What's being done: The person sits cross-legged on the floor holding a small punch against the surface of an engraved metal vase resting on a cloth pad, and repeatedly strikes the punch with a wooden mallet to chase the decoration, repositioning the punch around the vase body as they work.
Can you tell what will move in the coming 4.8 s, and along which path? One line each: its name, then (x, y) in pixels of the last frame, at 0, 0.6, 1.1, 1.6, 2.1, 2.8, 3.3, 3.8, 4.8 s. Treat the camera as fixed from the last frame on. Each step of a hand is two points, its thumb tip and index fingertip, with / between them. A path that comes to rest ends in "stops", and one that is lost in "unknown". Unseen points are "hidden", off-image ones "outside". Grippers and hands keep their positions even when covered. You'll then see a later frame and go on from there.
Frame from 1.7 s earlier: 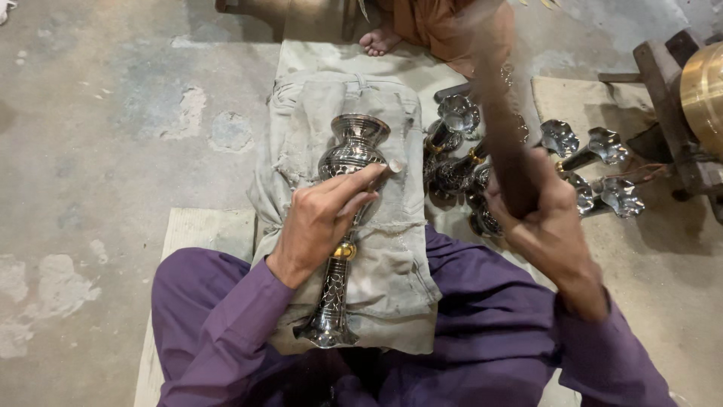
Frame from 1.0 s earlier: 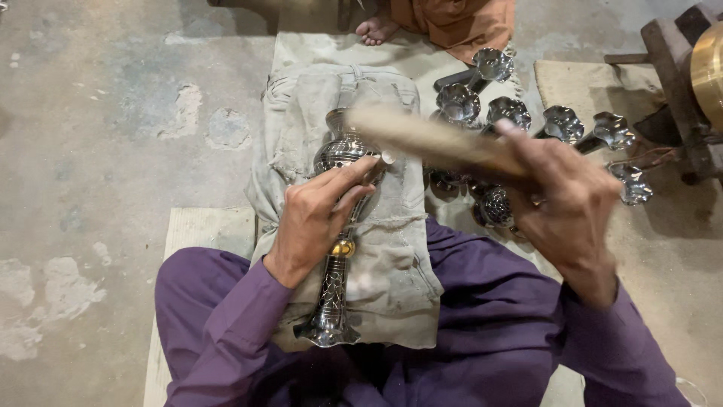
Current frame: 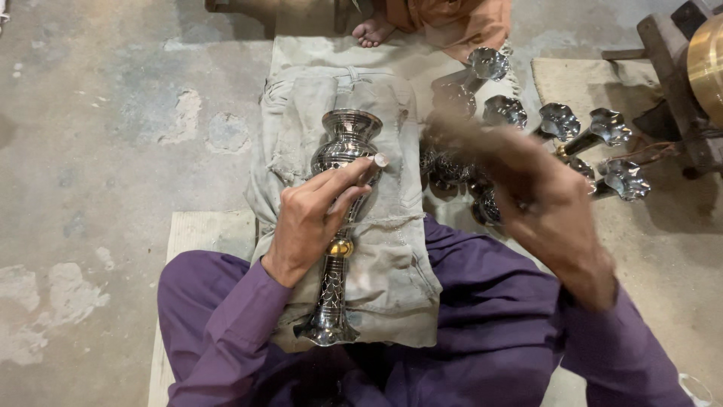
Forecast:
wooden mallet stick: (503, 156) (389, 293) (363, 346) (519, 223) (481, 167) (492, 179) (485, 177) (521, 178) (577, 155)
small metal punch: (369, 170) (281, 205) (308, 255) (326, 167) (389, 170) (394, 173) (398, 170) stops
left hand: (361, 190)/(367, 156) (306, 223)/(284, 187) (327, 270)/(306, 237) (331, 187)/(324, 146) (371, 186)/(393, 159) (376, 191)/(399, 163) (379, 188)/(402, 161) (381, 185)/(405, 158) (383, 186)/(408, 157)
right hand: (494, 171)/(485, 137) (413, 319)/(398, 292) (339, 367)/(326, 351) (417, 268)/(440, 248) (454, 234)/(478, 215) (470, 210)/(488, 193) (473, 209)/(485, 194) (472, 204)/(489, 190) (482, 203)/(500, 196)

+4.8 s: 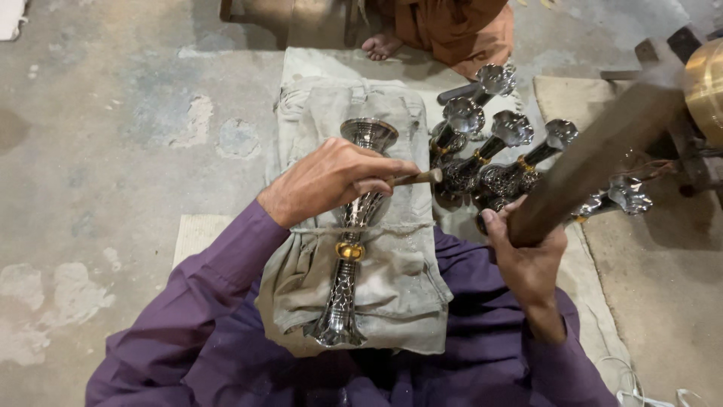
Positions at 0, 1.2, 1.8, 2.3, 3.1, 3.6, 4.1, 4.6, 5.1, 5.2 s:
wooden mallet stick: (582, 170) (464, 203) (491, 190) (520, 197) (539, 169) (546, 168) (529, 171) (514, 182) (507, 185) (523, 170)
small metal punch: (413, 179) (404, 172) (407, 172) (409, 170) (401, 161) (403, 162) stops
left hand: (393, 194)/(418, 167) (384, 189)/(406, 162) (386, 190)/(407, 163) (389, 189)/(410, 160) (384, 184)/(406, 150) stops
right hand: (489, 213)/(506, 207) (481, 238)/(482, 191) (512, 216)/(526, 173) (510, 224)/(534, 180) (511, 211)/(540, 162) (519, 208)/(545, 163) (530, 203)/(549, 155) (530, 202)/(535, 162) (531, 207)/(536, 166) (535, 203)/(549, 161)

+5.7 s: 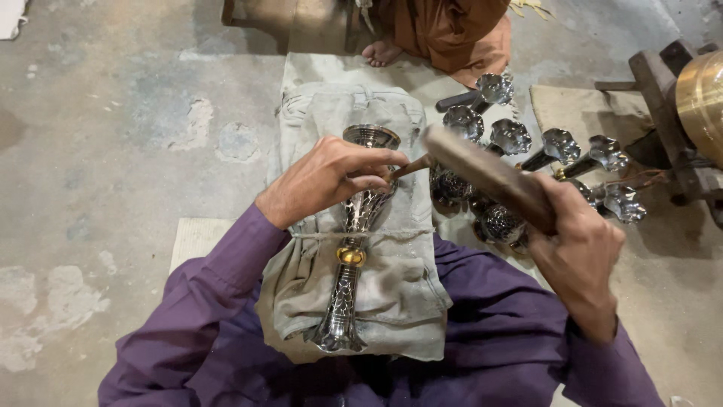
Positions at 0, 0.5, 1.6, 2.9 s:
wooden mallet stick: (511, 190) (513, 189) (497, 151) (485, 154)
small metal punch: (408, 168) (406, 170) (393, 173) (396, 173)
left hand: (387, 190)/(412, 157) (388, 192)/(409, 161) (381, 191)/(392, 159) (384, 191)/(395, 159)
right hand: (527, 210)/(534, 175) (518, 214)/(526, 185) (489, 240)/(518, 195) (511, 206)/(532, 153)

